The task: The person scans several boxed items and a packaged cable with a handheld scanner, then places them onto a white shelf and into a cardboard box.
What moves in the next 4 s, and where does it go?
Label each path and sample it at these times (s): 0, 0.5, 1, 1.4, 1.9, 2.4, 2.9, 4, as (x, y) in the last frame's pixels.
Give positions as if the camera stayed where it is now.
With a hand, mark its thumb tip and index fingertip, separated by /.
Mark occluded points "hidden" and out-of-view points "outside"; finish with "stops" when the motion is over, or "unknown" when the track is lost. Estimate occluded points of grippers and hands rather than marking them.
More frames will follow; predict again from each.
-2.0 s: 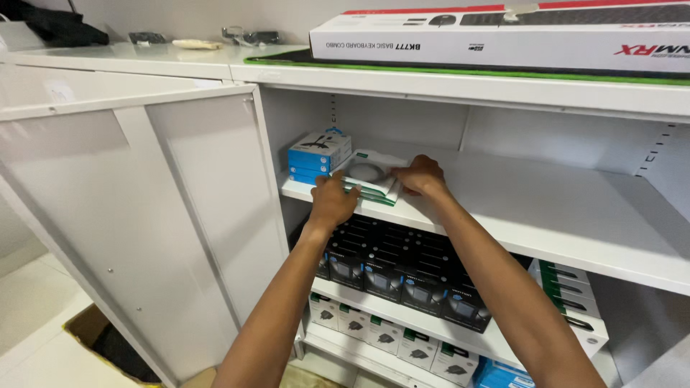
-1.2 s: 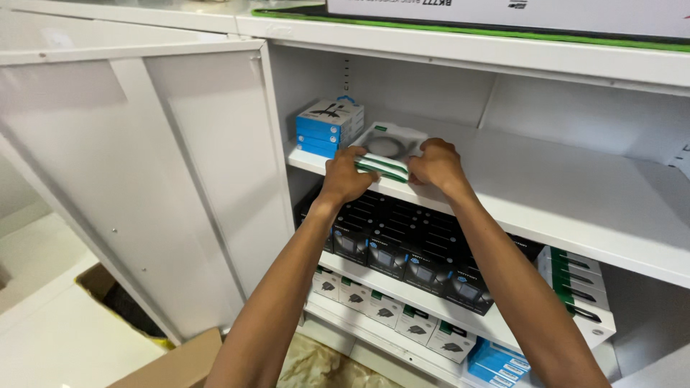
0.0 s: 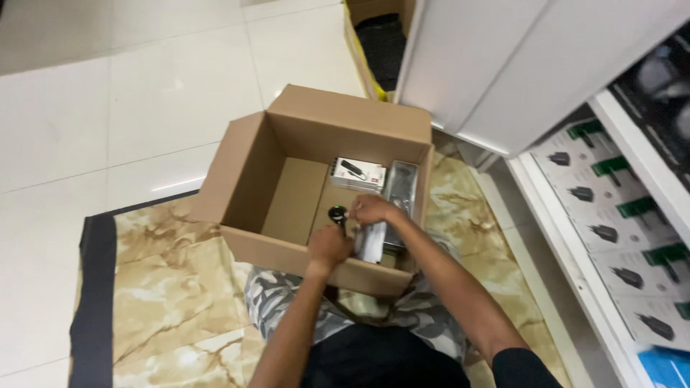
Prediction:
black handheld barcode scanner: (339, 217) (347, 216) (353, 202) (391, 196) (405, 201) (408, 198) (409, 194) (415, 199)
white and green cable pouch: (368, 239) (368, 239) (368, 239) (368, 239) (380, 238) (381, 241) (367, 222) (370, 198)
left hand: (346, 236)/(340, 241) (352, 230)/(349, 235) (363, 224)/(352, 234) (357, 237)/(348, 241) (397, 235)/(380, 235) (399, 244)/(382, 239) (363, 221)/(360, 224) (379, 218)/(364, 201)
right hand: (345, 218)/(347, 214) (343, 237)/(347, 228) (346, 210)/(350, 206) (385, 212)/(390, 202) (397, 218)/(405, 206) (401, 213)/(407, 204) (399, 213)/(407, 200) (394, 207)/(400, 213)

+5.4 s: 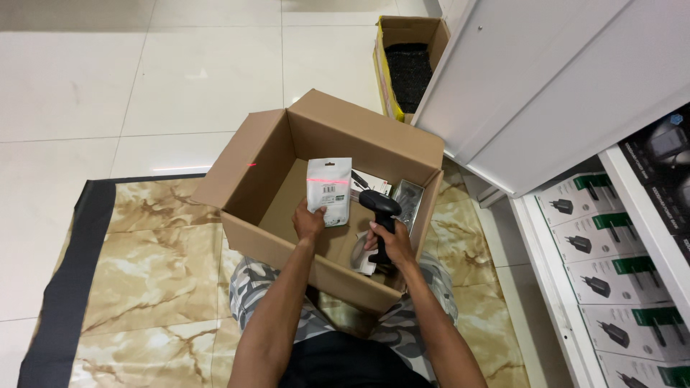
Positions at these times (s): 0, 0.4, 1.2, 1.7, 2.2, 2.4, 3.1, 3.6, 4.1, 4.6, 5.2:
black handheld barcode scanner: (382, 211) (380, 211) (378, 212) (374, 214) (347, 226) (346, 230) (347, 223) (348, 217) stops
white and green cable pouch: (329, 191) (330, 191) (320, 181) (314, 195) (337, 196) (337, 210) (382, 174) outside outside outside outside
left hand: (325, 206)/(311, 197) (323, 205)/(313, 197) (316, 198)/(307, 195) (315, 208)/(309, 206) (340, 220)/(331, 220) (332, 231)/(328, 231) (366, 203)/(362, 197) (631, 254)/(643, 159) outside outside outside
right hand: (368, 220)/(368, 235) (364, 224)/(367, 239) (366, 223)/(370, 235) (359, 223)/(362, 231) (340, 226)/(348, 229) (335, 229)/(344, 230) (375, 172)/(367, 189) outside outside outside outside

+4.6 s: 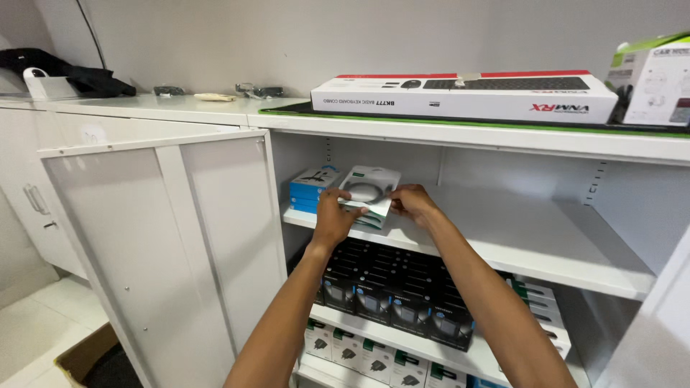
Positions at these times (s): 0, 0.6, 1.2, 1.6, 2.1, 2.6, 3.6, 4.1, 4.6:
white and green cable pouch: (368, 189) (365, 201) (366, 201) (357, 205) hidden hidden hidden hidden hidden
left hand: (366, 210)/(350, 200) (356, 223)/(362, 206) (355, 228)/(363, 203) (270, 341)/(262, 329) outside outside outside outside outside
right hand: (390, 195)/(389, 194) (377, 190)/(399, 190) (379, 196)/(393, 189) (357, 260)/(361, 243) outside outside outside outside outside

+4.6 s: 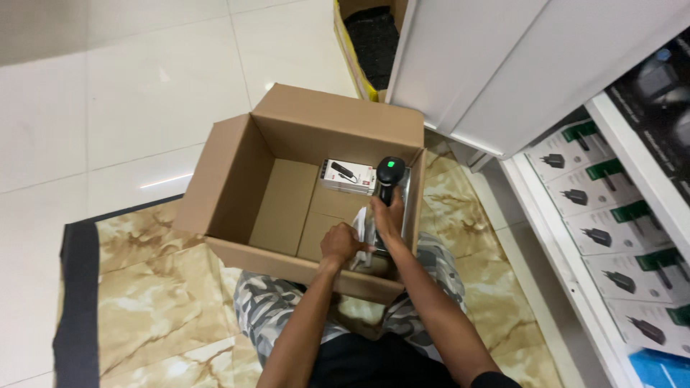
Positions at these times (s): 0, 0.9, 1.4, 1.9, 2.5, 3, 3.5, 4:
black handheld barcode scanner: (388, 178) (368, 190) (366, 188) (363, 196) (362, 194) (357, 193) (351, 194) (356, 202)
white and green cable pouch: (359, 233) (350, 241) (332, 217) (331, 211) (311, 175) (303, 179) (310, 185) (316, 187)
left hand: (372, 247)/(357, 247) (360, 243)/(348, 246) (313, 205)/(309, 218) (318, 201)/(300, 206) (309, 195)/(297, 191) (303, 197)/(284, 197) (307, 202)/(294, 198) (310, 205)/(301, 200)
right hand: (373, 201)/(379, 192) (358, 208)/(366, 198) (352, 210)/(359, 199) (345, 208)/(360, 202) (347, 205)/(358, 202) (358, 216)/(367, 199) (343, 209)/(354, 202) (345, 217)/(354, 214)

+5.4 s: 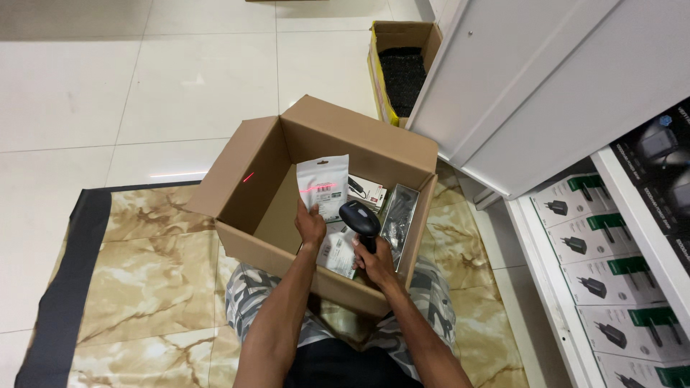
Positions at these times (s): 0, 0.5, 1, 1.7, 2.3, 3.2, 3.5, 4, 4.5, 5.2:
white and green cable pouch: (323, 189) (327, 188) (326, 189) (336, 197) (473, 197) outside outside outside outside outside
left hand: (314, 204)/(304, 195) (320, 203)/(309, 196) (321, 209)/(318, 206) (332, 212)/(316, 206) (453, 226)/(455, 206) outside outside outside outside (405, 234)/(399, 215)
right hand: (352, 238)/(353, 246) (353, 237)/(354, 241) (349, 231)/(353, 235) (352, 232)/(362, 223) (466, 210)/(462, 194) outside outside outside outside (514, 189)/(521, 174)

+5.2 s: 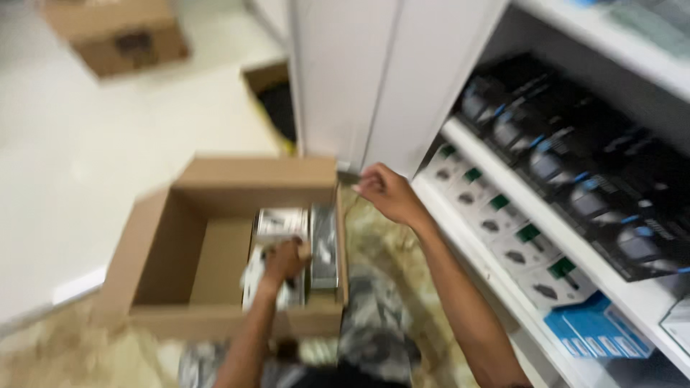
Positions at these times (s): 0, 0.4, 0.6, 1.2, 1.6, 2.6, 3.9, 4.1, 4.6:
black handheld barcode scanner: (271, 265) (271, 265) (272, 263) (272, 258) (269, 268) (301, 228) (275, 261) stops
white and green cable pouch: (259, 275) (259, 275) (249, 279) (245, 273) (248, 272) (255, 247) (213, 268) stops
left hand: (311, 257)/(300, 241) (280, 291)/(266, 292) (281, 299)/(269, 302) (273, 296)/(269, 301) (272, 292)/(265, 297) (273, 257)/(261, 246) (225, 266)/(214, 273) stops
right hand: (359, 191)/(361, 177) (271, 268)/(279, 258) (271, 275)/(283, 264) (270, 275)/(275, 266) (281, 280)/(275, 270) (284, 250)/(299, 238) (268, 273)/(272, 275) stops

